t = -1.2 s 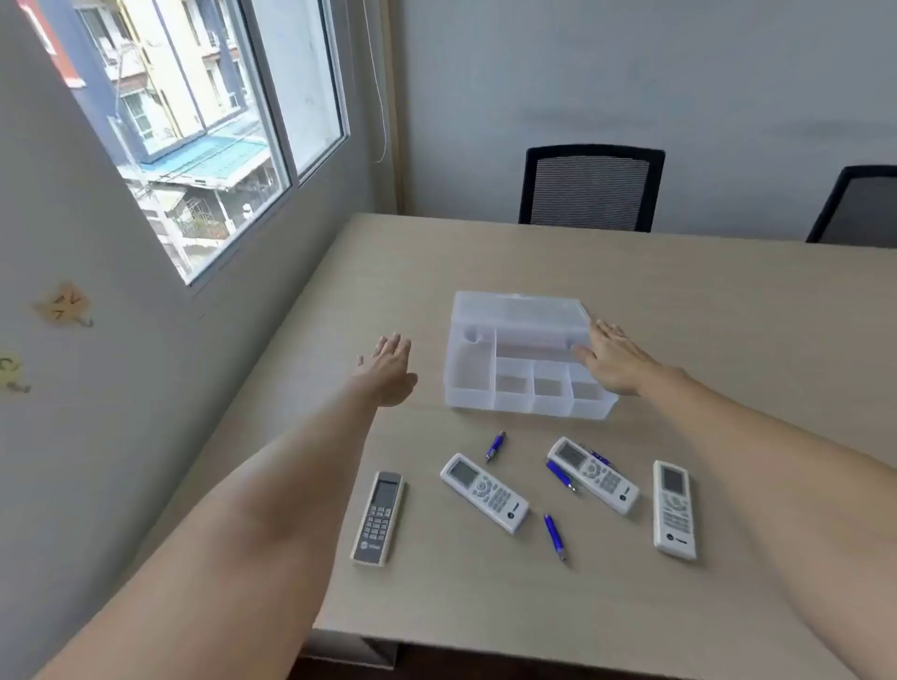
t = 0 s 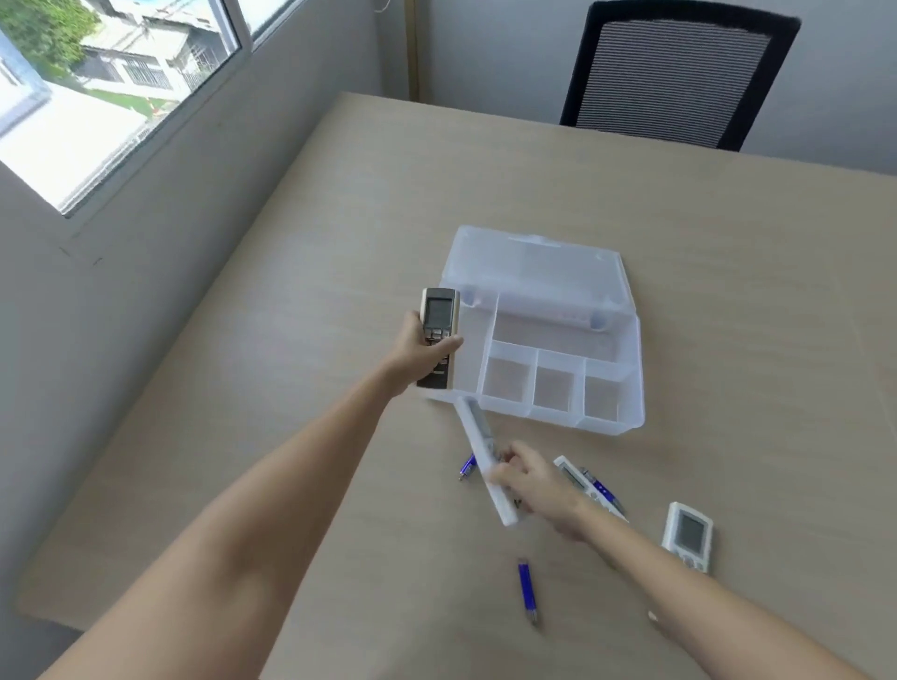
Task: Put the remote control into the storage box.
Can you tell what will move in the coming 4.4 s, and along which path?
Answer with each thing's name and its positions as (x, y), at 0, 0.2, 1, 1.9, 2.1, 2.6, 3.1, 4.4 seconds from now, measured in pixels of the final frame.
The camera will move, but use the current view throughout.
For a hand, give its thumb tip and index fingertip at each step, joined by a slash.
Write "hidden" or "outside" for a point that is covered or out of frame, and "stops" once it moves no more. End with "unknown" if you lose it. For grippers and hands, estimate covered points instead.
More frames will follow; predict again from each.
dark-faced remote control: (437, 338) (462, 334) (469, 361) (485, 357) stops
white remote control: (486, 460) (567, 347) (535, 341) (557, 347) (557, 347) (557, 347) hidden hidden
white remote control: (589, 491) (589, 491) (589, 491) (589, 511) (599, 520) (575, 314) (543, 342) hidden
white remote control: (683, 557) (683, 557) (683, 557) (671, 565) (668, 569) (684, 533) (681, 363) (544, 332)
left hand: (458, 339)/(436, 329) (471, 330)/(458, 328) (461, 354)/(453, 359) (595, 539)/(621, 497) (604, 551)/(624, 502) (588, 339)/(591, 299) (548, 349)/(557, 334) (496, 387)/(493, 386)
right hand: (484, 475)/(496, 473) (562, 368)/(570, 356) (549, 353)/(535, 330) (667, 562)/(712, 572) (651, 572)/(703, 570) (668, 529)/(691, 536) (669, 363)/(684, 346) (615, 367)/(618, 372)

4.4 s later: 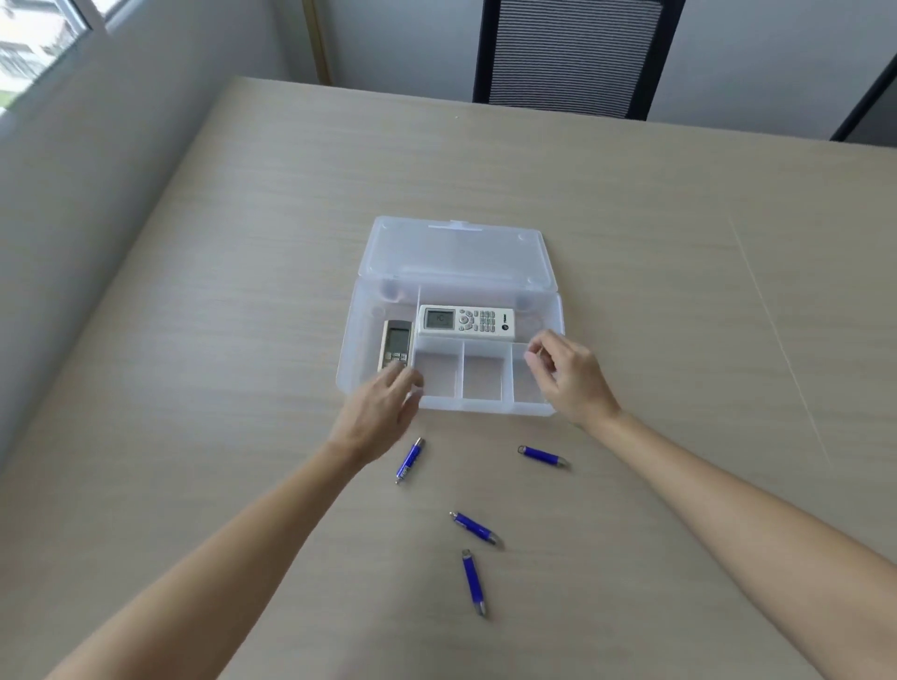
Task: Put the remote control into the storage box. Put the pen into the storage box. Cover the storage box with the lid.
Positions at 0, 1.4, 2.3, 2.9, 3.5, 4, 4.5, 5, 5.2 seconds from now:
blue pen: (409, 458) (381, 485) (484, 364) (495, 355) (522, 397) (516, 388) stops
blue pen: (474, 582) (383, 484) (485, 369) (498, 359) (528, 397) (523, 388) stops
blue pen: (475, 529) (463, 521) (539, 382) (532, 389) stops
blue pen: (541, 456) (468, 516) (545, 374) (546, 388) stops
translucent storage box lid: (457, 254) (457, 254) (457, 254) (457, 254) (457, 254) (457, 254) (460, 253) (470, 211) (465, 285)
left hand: (415, 389)/(414, 387) (383, 494)/(374, 503) (483, 358)/(493, 347) (493, 357)/(505, 335) (524, 368)/(541, 373) (411, 327)/(402, 300) (374, 331)/(354, 311) (368, 324)/(351, 309) (325, 313)/(350, 318)
right hand: (532, 353)/(535, 358) (463, 525)/(474, 515) (542, 366)/(546, 380) (564, 372)/(567, 346) (558, 377)/(549, 372) (560, 377)/(555, 369) (544, 298)/(558, 282) (600, 218)/(555, 242) (628, 216)/(570, 259)

